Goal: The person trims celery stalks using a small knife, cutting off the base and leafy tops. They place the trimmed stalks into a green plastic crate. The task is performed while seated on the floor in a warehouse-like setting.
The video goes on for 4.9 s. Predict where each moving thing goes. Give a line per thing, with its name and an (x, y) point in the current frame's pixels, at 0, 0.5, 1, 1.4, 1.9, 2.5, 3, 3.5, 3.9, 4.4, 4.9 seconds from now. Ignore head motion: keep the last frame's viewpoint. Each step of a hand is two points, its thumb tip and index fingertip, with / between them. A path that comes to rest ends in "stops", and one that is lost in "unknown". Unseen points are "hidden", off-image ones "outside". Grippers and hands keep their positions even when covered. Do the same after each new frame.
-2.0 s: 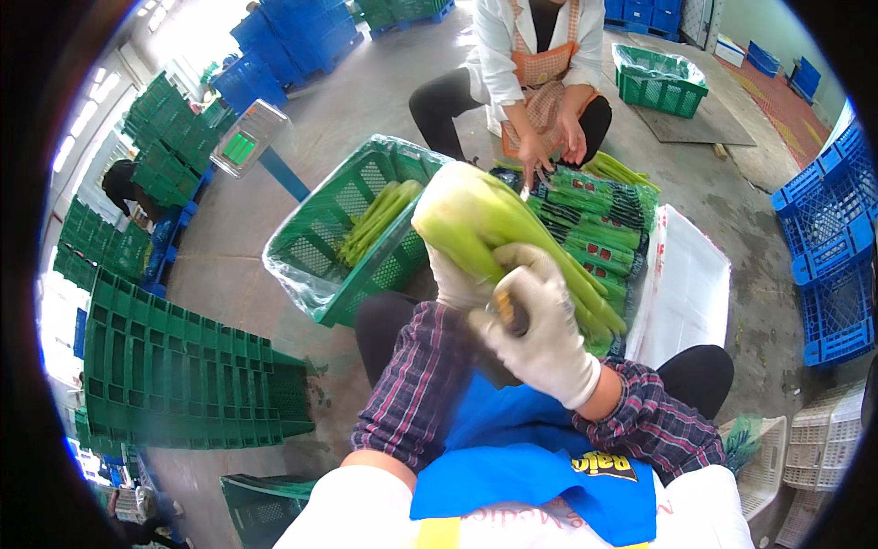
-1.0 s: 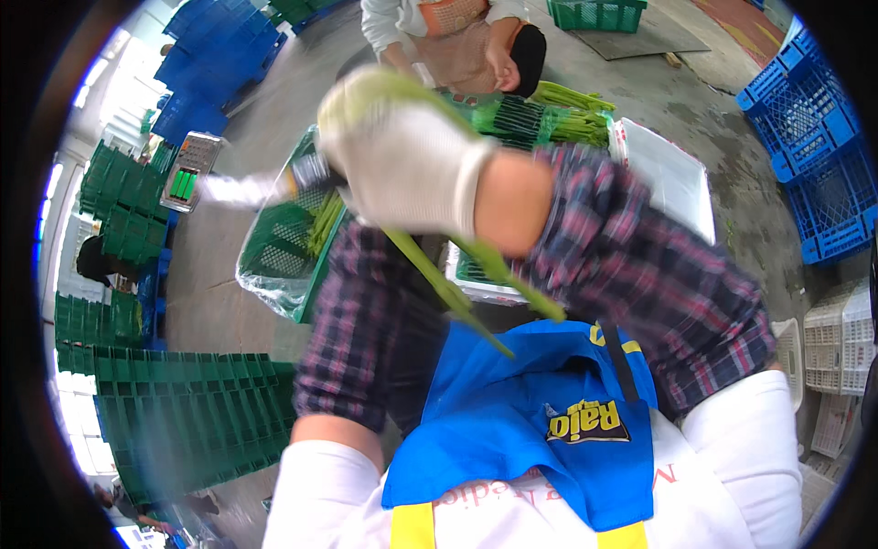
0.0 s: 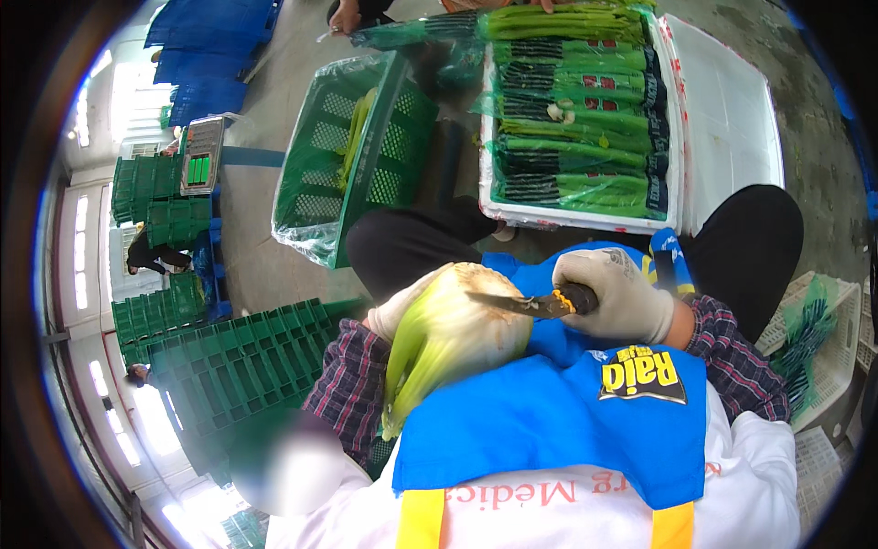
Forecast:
small curved knife with orange band: (546, 305) (531, 327) (535, 319) (533, 312) (541, 307) (534, 322) (537, 301) (544, 324) (541, 306) (546, 295) (538, 316)
large leafy celery bunch: (450, 336) (452, 328) (453, 326) (462, 323) (469, 326) (468, 329) (475, 331) (462, 335) (474, 338) (465, 343) (481, 338)
left hand: (449, 285)/(495, 272) (426, 269)/(468, 269) (452, 289)/(487, 270) (446, 282)/(499, 278) (444, 258)/(489, 272) (444, 255)/(488, 270) (449, 263)/(495, 276) (466, 296)/(483, 273) (451, 269)/(498, 283) (464, 276)/(491, 284) (453, 269)/(499, 281)

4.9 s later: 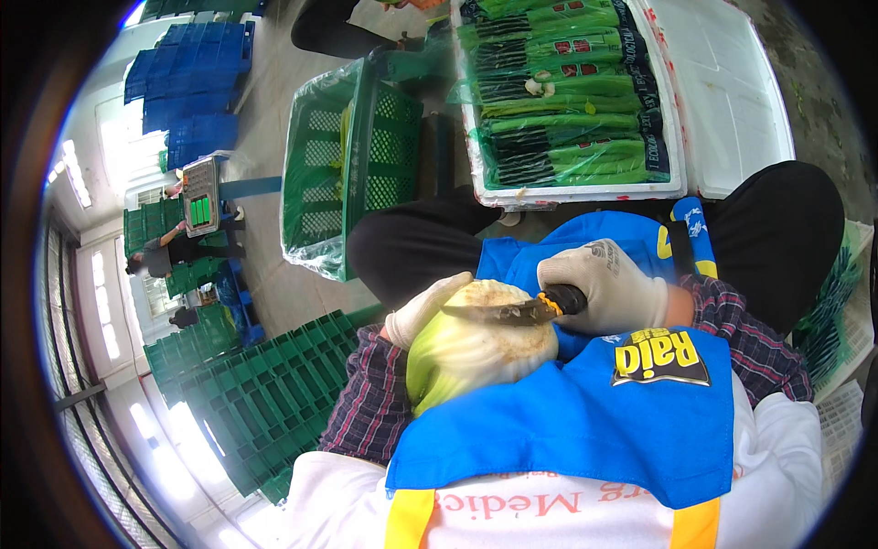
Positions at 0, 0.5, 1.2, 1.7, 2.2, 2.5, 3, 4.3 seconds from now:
small curved knife with orange band: (535, 309) (535, 307) (550, 306) (543, 318) (552, 279) (533, 323) (543, 281) (533, 306)
large leafy celery bunch: (473, 342) (474, 338) (460, 335) (461, 326) (462, 332) (465, 332) (468, 337) (467, 339)
left hand: (435, 275)/(484, 281) (436, 276)/(483, 281) (427, 264)/(466, 273) (445, 263)/(483, 268) (456, 266)/(494, 279) (444, 263)/(480, 280) (455, 272)/(493, 285) (430, 270)/(483, 280)
right hand: (548, 314)/(559, 298) (550, 308)/(559, 293) (567, 306)/(575, 291) (557, 312)/(566, 296) (564, 286)/(569, 272) (551, 314)/(561, 299) (558, 290)/(563, 274) (545, 307)/(555, 291)

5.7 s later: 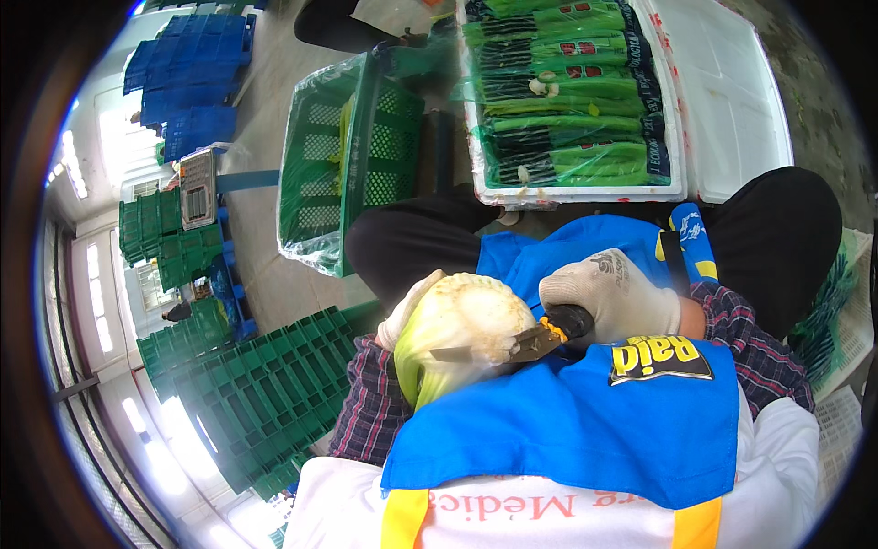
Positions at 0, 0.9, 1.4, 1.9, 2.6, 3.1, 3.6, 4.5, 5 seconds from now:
small curved knife with orange band: (535, 338) (570, 206) (518, 224) (560, 186) (533, 182) (526, 148) (532, 144) (511, 158) (484, 204)
large leafy celery bunch: (457, 334) (457, 318) (454, 324) (456, 329) (460, 315) (427, 310) (432, 282) (413, 306) (363, 314)
left hand: (433, 268)/(473, 277) (439, 259)/(478, 255) (479, 248)/(518, 232) (465, 233)/(514, 226) (412, 214)/(475, 216) (408, 300)/(427, 238) (428, 291)/(389, 225) (429, 343)/(466, 291) (367, 319)/(379, 283)
right hand: (559, 326)/(562, 311) (566, 253)/(577, 245) (503, 275)/(498, 229) (528, 208)/(522, 213) (512, 194)/(481, 198) (502, 176)/(463, 157) (516, 150)/(486, 151) (498, 196)/(482, 178) (459, 287)/(410, 174)

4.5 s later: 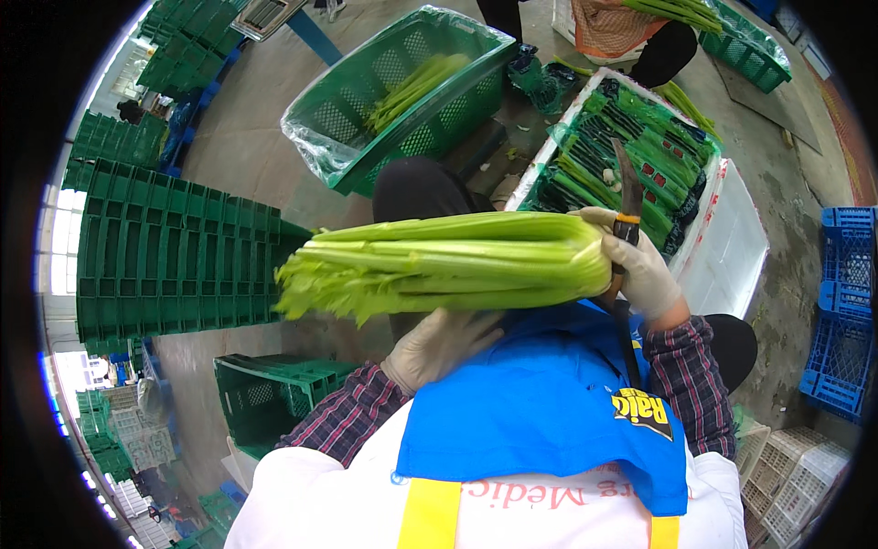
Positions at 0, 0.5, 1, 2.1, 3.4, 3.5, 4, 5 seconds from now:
small curved knife with orange band: (627, 220) (673, 246) (623, 273) (687, 267) hidden hidden hidden (665, 228)
large leafy celery bunch: (446, 264) (428, 237) (458, 172) (279, 57) (365, 68) (367, 72) (380, 88) (380, 75)
trimmed celery bunch: hidden hidden hidden (421, 70) (421, 70) (421, 70) (421, 70) (440, 72)
left hand: (442, 307)/(483, 282) (399, 245)/(443, 221) (455, 150)/(511, 133) (322, 89)/(350, 69) (378, 97)/(389, 102) (379, 100)/(389, 106) (392, 126)/(393, 116) (470, 77)/(453, 51)
right hand: (611, 237)/(581, 212) (622, 280)/(610, 179) (569, 302)/(572, 227) (665, 264)/(666, 249) unknown

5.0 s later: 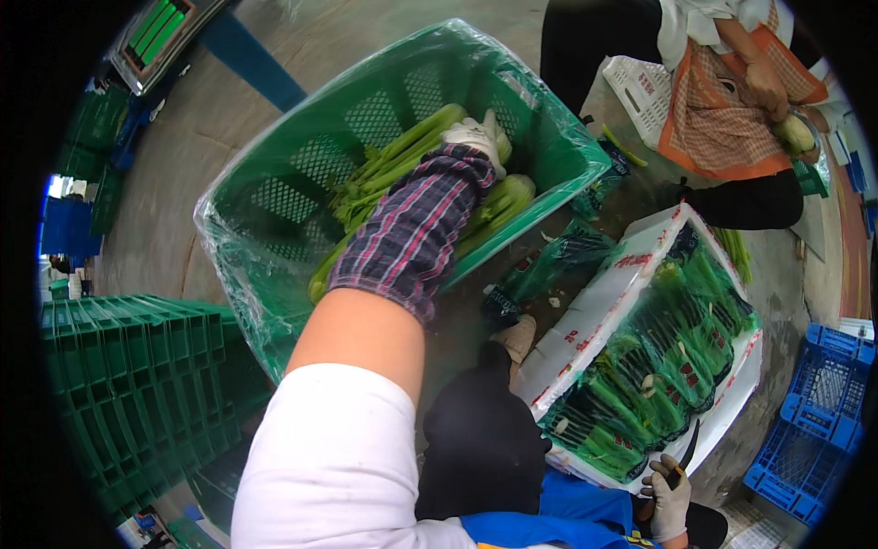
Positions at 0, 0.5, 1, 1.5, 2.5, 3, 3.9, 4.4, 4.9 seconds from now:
trimmed celery bunch: (460, 162) (408, 45) (321, 145) (339, 183) (315, 194) stops
trimmed celery bunch with pale base: (487, 220) (487, 220) (487, 220) (487, 220) (487, 220) (463, 224) (313, 144) (358, 245) (373, 252)
left hand: (502, 170)/(482, 111) outside (241, 209)/(268, 188) (316, 217)/(316, 219) (513, 214)/(514, 181) (515, 200)/(502, 177) (299, 120)/(288, 73) (316, 276)/(314, 253) (318, 249)/(336, 242)

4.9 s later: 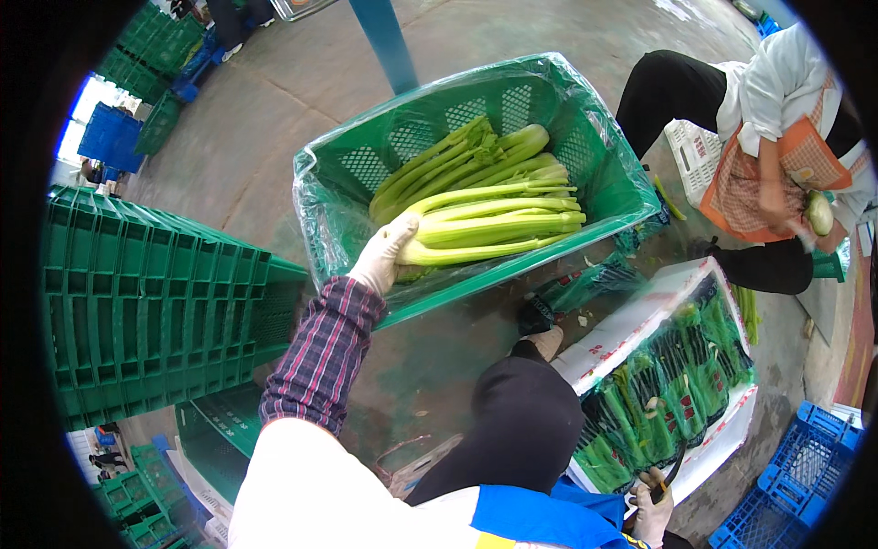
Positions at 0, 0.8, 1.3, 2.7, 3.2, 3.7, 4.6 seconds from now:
small curved knife with orange band: (665, 483) (661, 483) (660, 485) (661, 492) (660, 515) (699, 544) (706, 538)
trimmed celery bunch with pale base: (483, 225) (455, 185) (470, 181) (461, 209) (454, 204) hidden hidden
left hand: (409, 216)/(419, 215) (382, 194)/(375, 202) (475, 196)/(455, 165) (456, 243)/(446, 198) (490, 228)/(474, 185) (679, 358)/(698, 304) (701, 381)/(713, 348)
right hand: (639, 488)/(647, 474) (639, 486)/(650, 472) (637, 489)/(643, 477) (639, 496)/(651, 482) (639, 516)/(650, 502) (691, 541)/(695, 524) (712, 532)/(705, 521)

